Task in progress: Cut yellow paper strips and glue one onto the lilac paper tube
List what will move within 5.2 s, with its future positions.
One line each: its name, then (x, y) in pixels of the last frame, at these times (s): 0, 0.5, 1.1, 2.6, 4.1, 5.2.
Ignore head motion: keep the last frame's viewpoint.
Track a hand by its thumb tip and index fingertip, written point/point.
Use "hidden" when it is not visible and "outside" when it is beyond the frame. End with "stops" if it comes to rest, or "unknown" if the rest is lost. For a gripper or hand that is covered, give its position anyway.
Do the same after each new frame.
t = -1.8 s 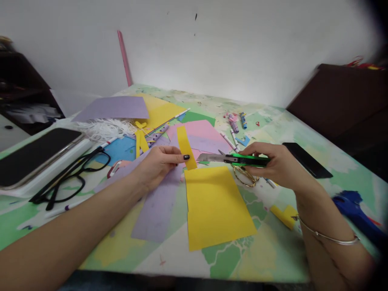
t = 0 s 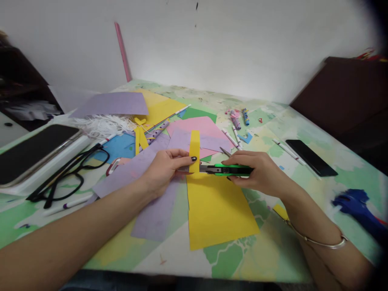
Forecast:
green utility knife: (228, 170) (230, 170) (266, 149) (270, 165) stops
yellow paper strip: (195, 151) (194, 151) (191, 146) (208, 169) (211, 171) (212, 168)
left hand: (199, 159)/(193, 158) (198, 157)/(194, 157) (194, 153)/(192, 153) (210, 170)/(211, 164) (211, 174)/(210, 173) (212, 176)/(208, 173)
right hand: (233, 176)/(223, 169) (237, 177)/(228, 172) (259, 153)/(262, 151) (212, 172)/(215, 171) (212, 171)/(220, 171) (211, 170)/(225, 171)

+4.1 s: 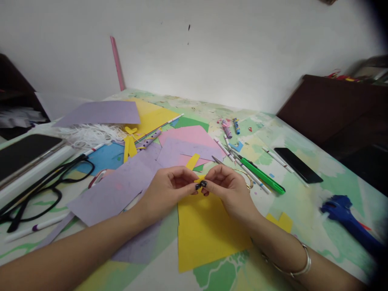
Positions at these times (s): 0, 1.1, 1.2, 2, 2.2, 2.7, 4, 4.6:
yellow paper strip: (201, 182) (202, 179) (202, 179) (209, 180) (207, 180) (202, 187) (207, 181) (201, 185)
small yellow paper bow: (131, 130) (131, 130) (131, 130) (131, 130) (131, 130) (133, 133) (194, 164) (189, 187)
left hand: (202, 185)/(200, 184) (202, 187)/(199, 184) (202, 187)/(199, 185) (158, 156)/(163, 157) (112, 133)/(119, 132) (135, 129)/(133, 124) (191, 166)/(188, 156) (196, 188)/(200, 181)
right hand: (202, 182)/(210, 182) (201, 181)/(215, 182) (202, 181)/(216, 182) (211, 181)/(205, 176) (208, 181)/(205, 177) (207, 187)/(202, 183) (209, 178)/(205, 178) (201, 186)/(202, 186)

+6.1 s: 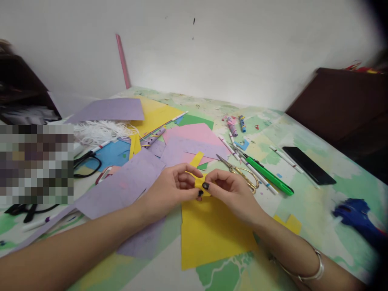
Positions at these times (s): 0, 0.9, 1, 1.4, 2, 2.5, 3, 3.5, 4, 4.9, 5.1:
gold-handled scissors: (239, 171) (239, 171) (239, 171) (239, 171) (239, 171) (239, 171) (232, 169) (234, 170) (223, 185) (211, 187) (211, 187)
yellow paper strip: (202, 184) (203, 180) (204, 182) (202, 185) (204, 182) (203, 182) (192, 172) (189, 168) stops
small yellow paper bow: (197, 183) (170, 160) (166, 157) stops
left hand: (204, 193)/(202, 180) (187, 167)/(186, 159) (202, 183)/(202, 182) (199, 185)/(199, 192) (205, 186)/(201, 191) (204, 188)/(204, 191) (198, 176)/(195, 175) (193, 168)/(188, 166) (193, 168)/(193, 168) (196, 173)/(199, 173) (196, 172)/(199, 172)
right hand: (203, 185)/(206, 190) (209, 183)/(210, 166) (206, 187)/(209, 167) (204, 192)/(203, 177) (206, 187)/(213, 173) (207, 188)/(212, 175) (229, 176)/(229, 173) (238, 176)/(235, 169) (205, 190)/(215, 184) (195, 199)/(219, 201) (194, 198)/(220, 202)

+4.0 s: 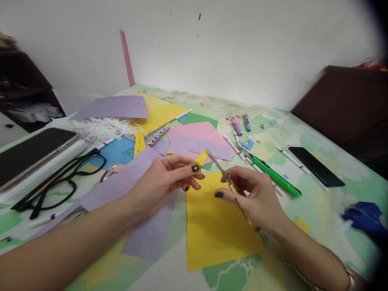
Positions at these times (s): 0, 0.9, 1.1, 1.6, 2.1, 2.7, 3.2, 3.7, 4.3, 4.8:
gold-handled scissors: (232, 186) (219, 187) (219, 188) (219, 187) (219, 187) (219, 188) (219, 188) (229, 177) (224, 184) (221, 186)
left hand: (200, 167)/(200, 167) (203, 173)/(207, 173) (203, 172)/(207, 172) (203, 172)/(206, 174) (200, 174)/(203, 175) (197, 177)/(200, 181) (197, 178)/(200, 181) (196, 172)/(199, 172) (196, 163)/(198, 156) (203, 166)/(201, 165)
right hand: (213, 190)/(222, 184) (202, 200)/(226, 202) (201, 198)/(228, 203) (202, 198)/(228, 204) (203, 200)/(230, 205) (204, 201)/(236, 207) (207, 201)/(235, 205) (214, 188)/(230, 191) (206, 195)/(223, 194) (204, 196)/(223, 197)

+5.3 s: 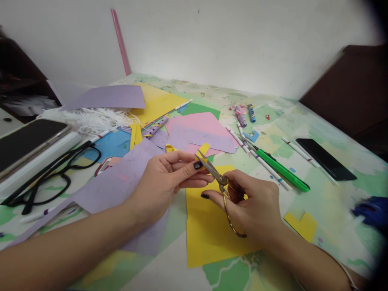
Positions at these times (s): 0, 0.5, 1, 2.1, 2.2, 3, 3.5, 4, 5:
gold-handled scissors: (223, 181) (224, 181) (225, 181) (226, 182) (226, 182) (234, 173) (231, 173) (223, 181) (222, 182)
yellow paper strip: (201, 158) (201, 159) (200, 159) (199, 164) (199, 164) (198, 167) (193, 161) (194, 163) (199, 164)
left hand: (205, 161)/(201, 162) (205, 162)/(201, 164) (206, 163)/(200, 164) (203, 165)/(200, 165) (203, 165)/(200, 165) (202, 165)/(198, 165) (199, 167)/(197, 165) (201, 168)/(202, 171) (207, 168)/(204, 170)
right hand: (204, 190)/(223, 191) (207, 187)/(223, 189) (206, 187)/(227, 194) (208, 192)/(234, 198) (209, 192)/(236, 199) (217, 181)/(234, 184) (215, 180)/(230, 182) (204, 193)/(224, 190) (205, 188)/(227, 195)

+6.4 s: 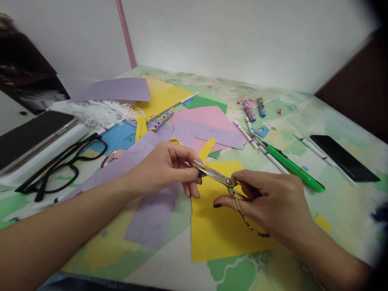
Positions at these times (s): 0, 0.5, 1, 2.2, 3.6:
right hand: (214, 197)/(243, 200) (217, 198)/(239, 193) (220, 199)/(238, 188) (214, 188)/(234, 186) (212, 191)/(235, 192)

